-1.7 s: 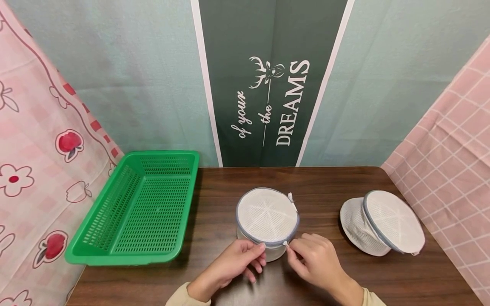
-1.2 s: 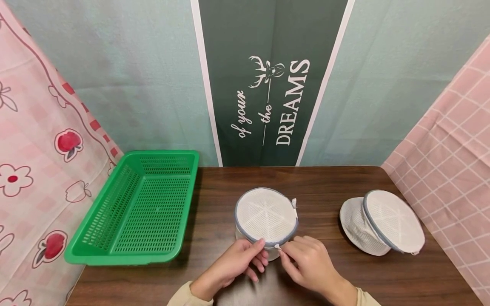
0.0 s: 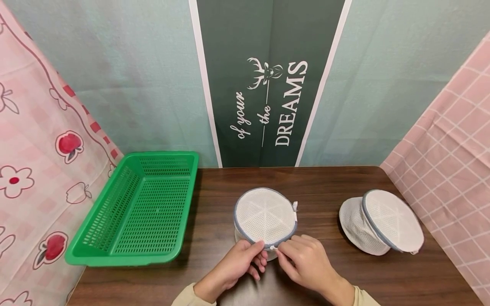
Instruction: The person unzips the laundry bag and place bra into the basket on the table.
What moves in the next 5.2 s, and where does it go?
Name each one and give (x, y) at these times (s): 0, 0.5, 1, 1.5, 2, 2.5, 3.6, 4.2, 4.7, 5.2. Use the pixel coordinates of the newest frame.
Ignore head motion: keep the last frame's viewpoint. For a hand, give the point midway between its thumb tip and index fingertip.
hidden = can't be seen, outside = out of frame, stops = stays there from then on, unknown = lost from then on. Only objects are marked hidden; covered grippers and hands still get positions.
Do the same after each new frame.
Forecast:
left hand: (271, 255) (271, 256) (270, 256) (269, 256) (268, 256) (267, 256) (268, 256) (251, 246) (237, 234) (238, 230)
right hand: (286, 259) (288, 257) (296, 253) (304, 250) (312, 243) (313, 239) (313, 235) (313, 234) (310, 229) (288, 227)

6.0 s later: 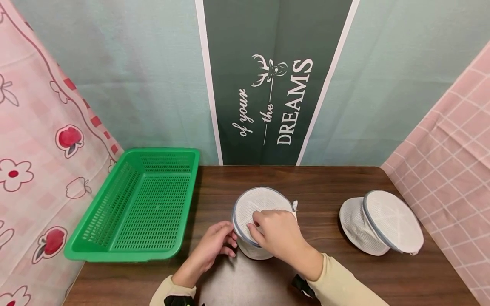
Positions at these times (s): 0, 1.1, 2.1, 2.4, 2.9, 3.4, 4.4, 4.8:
right hand: (261, 230) (253, 240) (256, 238) (258, 236) (267, 229) (282, 221) (321, 212) (338, 210)

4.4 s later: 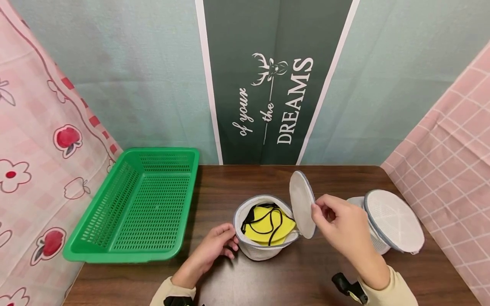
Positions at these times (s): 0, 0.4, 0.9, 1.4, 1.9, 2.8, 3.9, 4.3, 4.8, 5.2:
right hand: (323, 211) (339, 210) (355, 215) (370, 228) (362, 237) (352, 254) (349, 255) (344, 250) (319, 249) (308, 251)

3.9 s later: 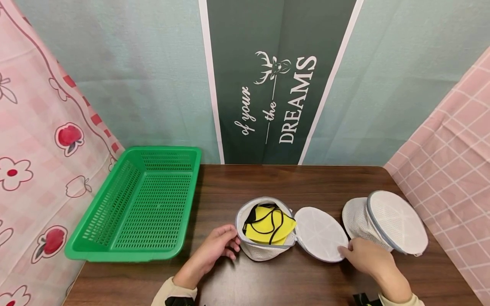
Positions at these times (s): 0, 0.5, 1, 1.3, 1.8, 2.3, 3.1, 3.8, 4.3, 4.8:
right hand: (352, 256) (347, 251) (321, 249) (310, 252) (297, 253) stops

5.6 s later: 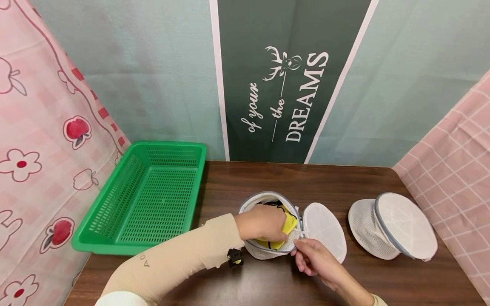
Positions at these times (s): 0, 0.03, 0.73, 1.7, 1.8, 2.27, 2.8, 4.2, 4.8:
yellow bra with black straps: (277, 224) (277, 224) (277, 222) (273, 220) (273, 219) (271, 214) (272, 208) (225, 150) (182, 137)
left hand: (287, 239) (287, 241) (282, 244) (281, 226) (280, 224) (280, 214) (281, 200) (223, 141) (180, 131)

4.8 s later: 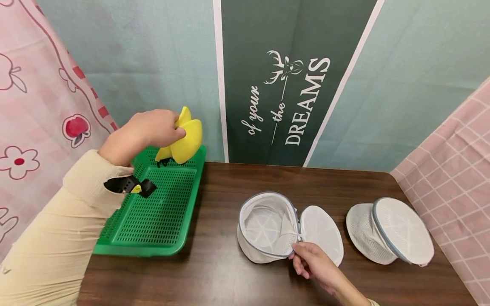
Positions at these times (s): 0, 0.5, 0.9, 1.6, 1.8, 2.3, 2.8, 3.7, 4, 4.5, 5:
yellow bra with black straps: (182, 139) (170, 151) (169, 160) (156, 170) (157, 174) (161, 176) (164, 175) (166, 173) (166, 173) (168, 182) (168, 182)
left hand: (180, 132) (171, 146) (170, 160) (172, 178) (176, 180) (181, 184) (189, 189) (189, 187) (188, 184) (184, 174) (188, 174)

